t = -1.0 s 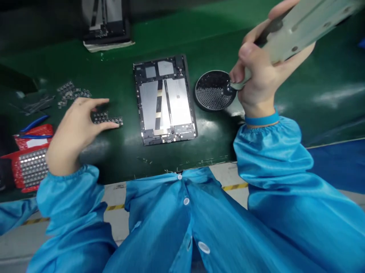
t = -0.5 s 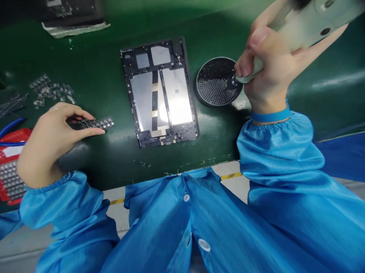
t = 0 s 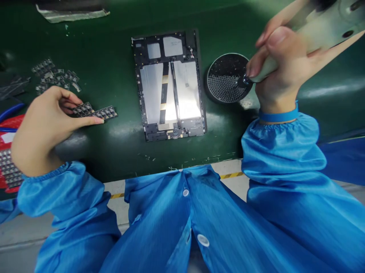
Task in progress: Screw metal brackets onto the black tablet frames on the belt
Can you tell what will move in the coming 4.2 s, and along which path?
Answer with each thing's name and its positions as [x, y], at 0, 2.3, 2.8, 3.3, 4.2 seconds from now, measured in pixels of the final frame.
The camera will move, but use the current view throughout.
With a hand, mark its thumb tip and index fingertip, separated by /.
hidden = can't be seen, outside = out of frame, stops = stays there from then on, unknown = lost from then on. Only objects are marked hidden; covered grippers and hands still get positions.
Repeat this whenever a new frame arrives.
pale electric screwdriver: [314, 32] hidden hidden [319, 40] hidden
left hand: [106, 114]/[82, 104] [150, 118]/[152, 112] [152, 120]/[148, 103] [148, 123]/[140, 96] [149, 122]/[144, 95]

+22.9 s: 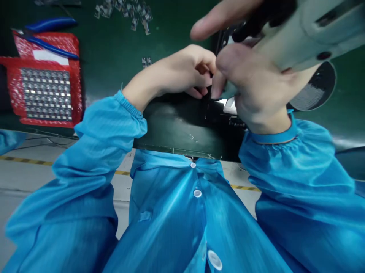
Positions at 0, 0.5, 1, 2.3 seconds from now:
black tablet frame: [229, 102] [229, 102] outside hidden
pale electric screwdriver: [302, 39] outside outside outside
left hand: [207, 85]/[212, 88] [249, 155]/[257, 122] outside [249, 75]/[299, 30]

